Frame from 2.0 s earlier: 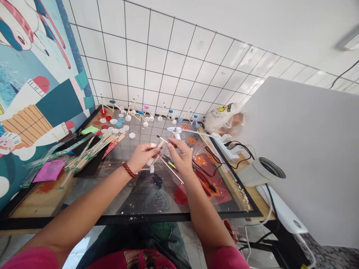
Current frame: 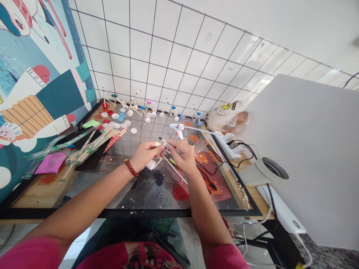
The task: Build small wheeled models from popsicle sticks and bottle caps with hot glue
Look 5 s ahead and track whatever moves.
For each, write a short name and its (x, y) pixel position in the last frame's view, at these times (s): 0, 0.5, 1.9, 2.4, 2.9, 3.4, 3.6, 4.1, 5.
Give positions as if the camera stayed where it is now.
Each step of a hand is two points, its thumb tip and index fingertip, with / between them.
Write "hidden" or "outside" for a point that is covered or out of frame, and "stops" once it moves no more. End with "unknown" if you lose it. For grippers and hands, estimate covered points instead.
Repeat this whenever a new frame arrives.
T-shaped stick model with a bottle cap wheel: (158, 150) (157, 151) (159, 142) (160, 141) (143, 133) (142, 133) (142, 133) (144, 138) (148, 139)
left hand: (168, 146)/(165, 153) (166, 147)/(162, 155) (162, 143)/(161, 142) (163, 144)/(160, 140) (144, 135)/(141, 132) (144, 137)/(141, 134) (144, 137)/(141, 134) (146, 140)/(145, 138) (152, 150)/(151, 140)
right hand: (170, 146)/(163, 142) (168, 147)/(161, 144) (160, 146)/(158, 147) (162, 144)/(161, 144) (160, 146)/(160, 141) (155, 150)/(154, 146) (154, 151)/(153, 147) (154, 152)/(152, 149) (155, 152)/(150, 142)

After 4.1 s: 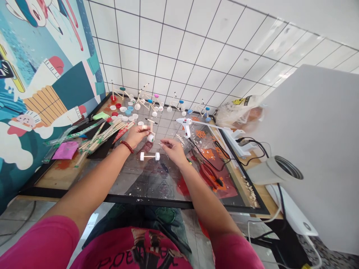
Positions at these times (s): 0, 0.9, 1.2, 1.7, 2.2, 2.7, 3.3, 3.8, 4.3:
T-shaped stick model with a bottle cap wheel: (151, 131) (155, 132) (155, 131) (155, 131) (151, 126) (156, 130) (155, 129) (150, 126) (148, 122)
left hand: (153, 133)/(152, 130) (158, 142)/(158, 133) (159, 143)/(158, 133) (158, 142)/(158, 133) (150, 134)/(151, 126) (153, 137)/(155, 126) (152, 137)/(153, 124) (151, 131)/(148, 122) (147, 122)/(148, 124)
right hand: (160, 145)/(159, 142) (162, 145)/(157, 134) (163, 143)/(163, 128) (161, 144)/(162, 129) (163, 145)/(166, 128) (165, 143)/(166, 128) (165, 142)/(167, 129) (165, 142)/(168, 129) (170, 139)/(169, 130)

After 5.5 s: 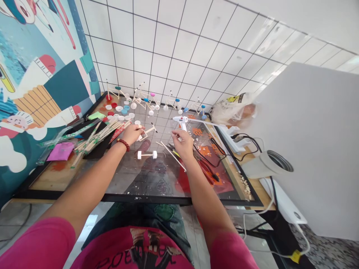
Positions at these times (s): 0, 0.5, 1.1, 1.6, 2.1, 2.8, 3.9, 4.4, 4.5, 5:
T-shaped stick model with a bottle cap wheel: (146, 133) (145, 133) (146, 130) (146, 133) (146, 133) (127, 117) hidden (109, 128) stops
left hand: (143, 131)/(145, 133) (150, 133)/(145, 129) (144, 135)/(144, 126) (145, 137)/(145, 128) (145, 137)/(145, 128) (127, 119)/(130, 118) (132, 125)/(135, 120) (137, 129)/(143, 125) (137, 129)/(143, 125) (136, 126)/(138, 125)
right hand: (174, 135)/(171, 133) (174, 135)/(171, 134) (174, 135)/(171, 134) (173, 136)/(169, 134) (173, 136)/(169, 135) (165, 137)/(161, 135) unknown

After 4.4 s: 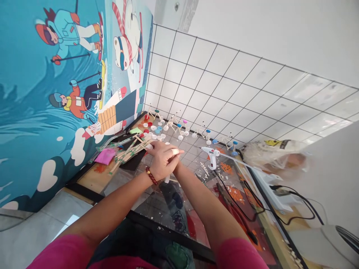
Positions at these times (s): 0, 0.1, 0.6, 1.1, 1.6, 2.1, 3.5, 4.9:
stick axle with two white cap wheels: (169, 179) (169, 179) (169, 179) (169, 179) (173, 172) hidden (177, 169) (180, 169)
long thin wooden stick: (204, 192) (204, 192) (204, 192) (204, 192) (201, 188) (201, 185) (204, 209) (184, 178)
red-handled pliers: (237, 212) (237, 212) (237, 212) (237, 212) (237, 212) (237, 212) (237, 212) (218, 204)
left hand: (178, 154)/(185, 152) (178, 154)/(185, 152) (177, 151)/(178, 151) (182, 173)/(180, 171) (178, 176)/(171, 177) (197, 172)/(194, 169) (210, 212)/(212, 222) (191, 175)/(195, 175)
right hand: (162, 150)/(161, 138) (164, 154)/(161, 139) (185, 151)/(183, 149) (209, 197)/(207, 198) (204, 197)/(204, 196) (201, 190)/(200, 196) (179, 171)/(176, 168) (213, 212)/(208, 203)

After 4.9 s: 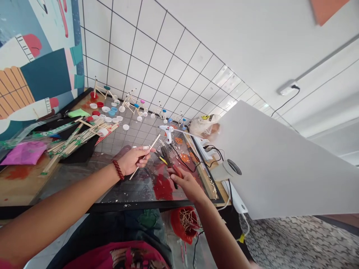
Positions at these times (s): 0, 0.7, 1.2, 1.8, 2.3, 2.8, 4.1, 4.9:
long thin wooden stick: (145, 156) (148, 159) (149, 157) (153, 158) (154, 157) (151, 159) (154, 158) (143, 163)
red-handled pliers: (173, 169) (167, 169) (167, 168) (166, 169) (165, 167) (163, 168) (164, 172) (158, 170)
left hand: (152, 152)/(155, 152) (157, 156)/(151, 160) (157, 157)/(152, 160) (158, 159)/(151, 167) (158, 159)/(152, 167) (157, 158)/(152, 166) (160, 158)/(154, 165) (148, 156)/(147, 163)
right hand: (170, 176)/(167, 171) (165, 176)/(163, 175) (165, 176)/(166, 179) (164, 177)/(163, 177) (164, 172)/(165, 175) (163, 179)/(159, 170) (166, 181)/(165, 176) (160, 176)/(158, 171)

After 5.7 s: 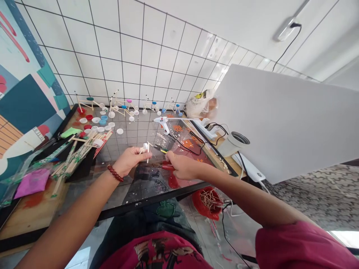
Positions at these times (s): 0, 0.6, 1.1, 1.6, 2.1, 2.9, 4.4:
long thin wooden stick: (148, 155) (146, 153) (140, 165) (137, 155) (146, 166) (144, 165) (146, 159)
red-handled pliers: (165, 166) (164, 165) (155, 168) (172, 152) (157, 138) (153, 143) (158, 140)
left hand: (154, 155)/(148, 158) (151, 150)/(149, 157) (147, 149)/(147, 153) (138, 140)/(139, 143) (154, 156)/(156, 158) (153, 153)/(155, 157) (151, 153)/(154, 155)
right hand: (177, 171)/(168, 164) (178, 167)/(166, 168) (176, 185)/(151, 179) (171, 166)/(173, 162) (152, 146)/(152, 147) (147, 149)/(147, 150) (152, 145)/(152, 147)

